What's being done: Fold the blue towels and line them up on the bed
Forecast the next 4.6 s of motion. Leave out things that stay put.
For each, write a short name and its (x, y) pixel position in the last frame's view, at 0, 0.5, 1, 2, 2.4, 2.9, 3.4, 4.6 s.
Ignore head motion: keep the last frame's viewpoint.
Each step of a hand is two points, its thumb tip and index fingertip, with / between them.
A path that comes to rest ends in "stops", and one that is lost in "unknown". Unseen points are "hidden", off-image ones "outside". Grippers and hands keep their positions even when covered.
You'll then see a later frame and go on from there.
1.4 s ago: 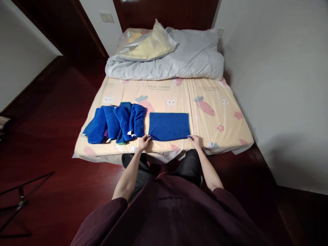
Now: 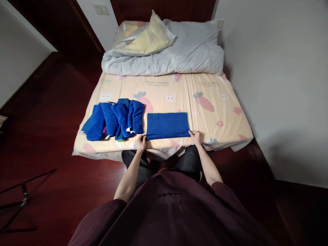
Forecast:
left hand: (145, 136)/(146, 137) (145, 137)/(144, 139) (146, 138)/(145, 139) (142, 138)/(142, 139) (152, 143)/(154, 138) (150, 142)/(155, 136) (146, 143)/(150, 138) (145, 136)/(146, 136)
right hand: (188, 131)/(191, 135) (188, 134)/(191, 138) (188, 134)/(190, 138) (190, 135)/(191, 131) (185, 140)/(182, 136) (186, 138)/(181, 134) (189, 139)/(186, 136) (188, 135)/(188, 134)

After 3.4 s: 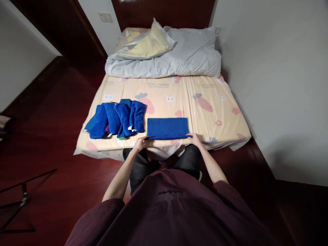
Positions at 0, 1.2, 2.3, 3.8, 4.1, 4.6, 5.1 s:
left hand: (147, 141)/(151, 137) (146, 134)/(146, 135) (147, 135)/(146, 136) (149, 145)/(156, 139) (146, 146)/(152, 139) (146, 140)/(146, 138) (145, 139)/(146, 138)

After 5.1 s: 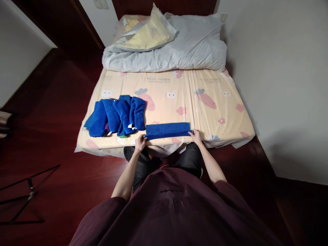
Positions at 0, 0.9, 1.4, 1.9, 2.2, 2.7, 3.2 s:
left hand: (146, 137)/(146, 136) (146, 136)/(147, 133) (145, 135)/(146, 131) (145, 135)/(146, 132) (146, 135)/(146, 132) (155, 139)/(157, 134) (154, 138)/(159, 131)
right hand: (188, 131)/(189, 131) (189, 131)/(190, 132) (188, 133)/(191, 133) (188, 133)/(191, 134) (188, 133)/(191, 134) (185, 135)/(182, 133) (185, 137)/(180, 132)

